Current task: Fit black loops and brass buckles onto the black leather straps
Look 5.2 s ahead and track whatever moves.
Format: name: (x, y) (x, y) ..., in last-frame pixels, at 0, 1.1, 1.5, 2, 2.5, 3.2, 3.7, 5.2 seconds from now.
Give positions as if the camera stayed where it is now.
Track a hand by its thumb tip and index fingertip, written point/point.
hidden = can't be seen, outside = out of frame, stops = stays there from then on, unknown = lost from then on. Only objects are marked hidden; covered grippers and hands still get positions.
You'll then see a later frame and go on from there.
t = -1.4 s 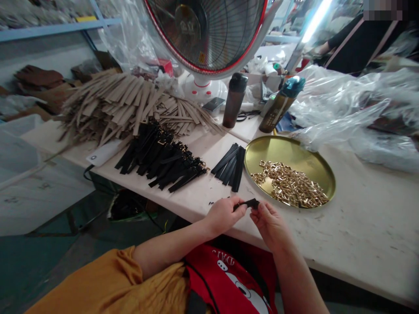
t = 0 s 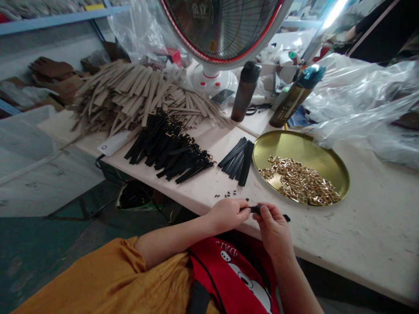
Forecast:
black leather strap: (252, 209) (252, 210) (255, 211) (255, 210) (256, 212) (248, 219) (247, 218) (246, 229)
small black loop: (257, 209) (256, 209) (254, 211) (252, 212) (253, 212) (256, 219) (252, 217) (246, 228)
brass buckle: hidden (246, 210) (247, 210) (247, 211) (248, 211) (260, 214) (269, 217) hidden
left hand: (249, 211)/(247, 217) (249, 214)/(251, 207) (250, 215)/(253, 204) (248, 215)/(246, 214) (249, 214)/(245, 217) (248, 224)/(243, 220) (245, 224)/(245, 222) (243, 231)/(237, 237)
right hand: (262, 208)/(260, 207) (258, 209)/(258, 207) (255, 211)/(252, 210) (256, 209)/(254, 211) (270, 213)/(258, 213) (258, 217)/(255, 218) (258, 213)/(261, 212) (250, 228)/(251, 230)

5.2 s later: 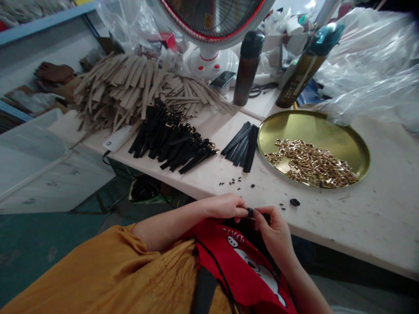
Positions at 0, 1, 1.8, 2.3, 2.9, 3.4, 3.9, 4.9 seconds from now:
left hand: (247, 216)/(242, 222) (252, 221)/(245, 227) (255, 224)/(249, 230) (253, 224)/(247, 226) (253, 227)/(246, 237) (254, 216)/(251, 229) (256, 222)/(248, 226) (253, 221)/(253, 223)
right hand: (255, 212)/(256, 214) (261, 215)/(257, 212) (261, 217)/(258, 213) (262, 212)/(259, 209) (258, 219)/(254, 213) (262, 210)/(257, 205) (262, 211)/(258, 205) (261, 208)/(257, 202)

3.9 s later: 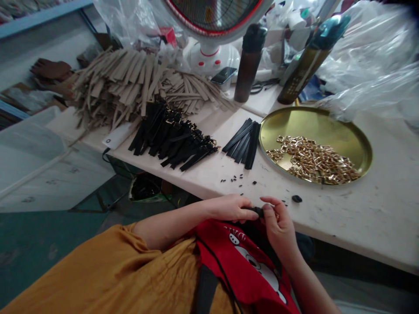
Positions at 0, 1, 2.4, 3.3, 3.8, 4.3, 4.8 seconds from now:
black leather strap: (257, 211) (256, 210) (255, 211) (259, 200) (237, 178) stops
black leather strap: hidden hidden hidden hidden hidden (269, 145) (272, 208)
small black loop: (260, 212) (259, 211) hidden (260, 201) (255, 184) stops
left hand: (259, 218)/(251, 222) (257, 217)/(256, 219) (258, 218)/(260, 214) (256, 199)/(250, 202) (232, 146)/(228, 144) (244, 165)/(241, 166) (258, 221)/(267, 216)
right hand: (265, 207)/(261, 202) (265, 204)/(259, 199) (266, 207)/(261, 202) (266, 193)/(259, 191) (265, 189)/(264, 186) (287, 187)/(277, 181) (294, 197)/(284, 197)

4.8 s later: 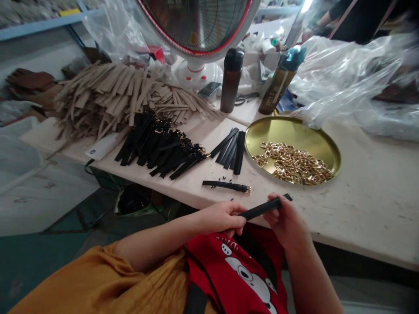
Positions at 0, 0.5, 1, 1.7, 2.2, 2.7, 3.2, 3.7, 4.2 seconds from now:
black leather strap: (259, 209) (256, 212) (249, 186) (252, 202) (254, 201) (252, 202) (252, 210) (254, 196) (240, 182)
small black loop: (288, 197) (288, 197) (288, 197) (283, 197) (272, 194) (262, 199) (253, 209) hidden hidden
left hand: (246, 224)/(255, 218) (240, 227)/(255, 220) (246, 190)/(247, 195) (250, 206)/(248, 211) (253, 204)/(253, 210) (249, 206)/(249, 213) (250, 216)/(246, 222) (250, 194)/(253, 185) (237, 184)/(240, 189)
right hand: (277, 197)/(269, 199) (280, 199)/(272, 196) (293, 181)/(293, 179) (282, 200)/(282, 199) (276, 196)/(274, 193) (265, 202)/(264, 195) (254, 215)/(254, 210) (250, 200)/(247, 195) (263, 159)/(260, 160)

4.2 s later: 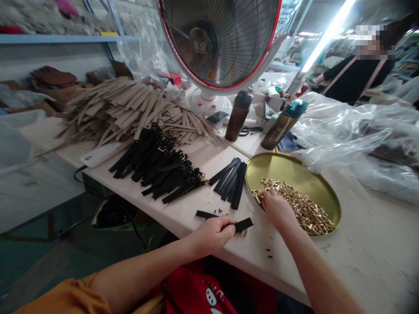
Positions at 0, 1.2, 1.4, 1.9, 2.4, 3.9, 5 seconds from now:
black leather strap: (239, 227) (228, 245) (232, 241) (238, 254) (245, 265) (242, 276) (240, 274)
brass buckle: hidden (230, 259) (234, 253) (247, 250) (236, 263) (232, 270) (236, 271)
left hand: (235, 229)/(238, 235) (227, 266)/(227, 257) (234, 259)/(233, 255) (236, 261)/(243, 254) (236, 276)/(239, 267) (235, 278)/(231, 287) (235, 293)/(238, 293)
right hand: (263, 198)/(259, 198) (231, 270)/(233, 256) (237, 260)/(238, 248) (255, 253)/(254, 243) (240, 270)/(239, 263) (237, 279)/(242, 281) (241, 280)/(240, 274)

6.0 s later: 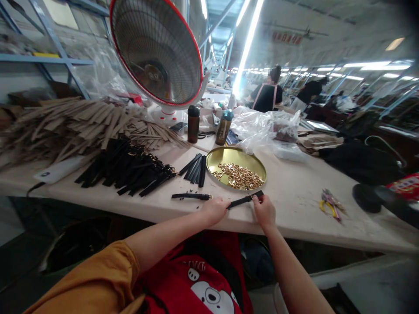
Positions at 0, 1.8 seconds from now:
left hand: (224, 209)/(228, 205) (54, 252)/(70, 244)

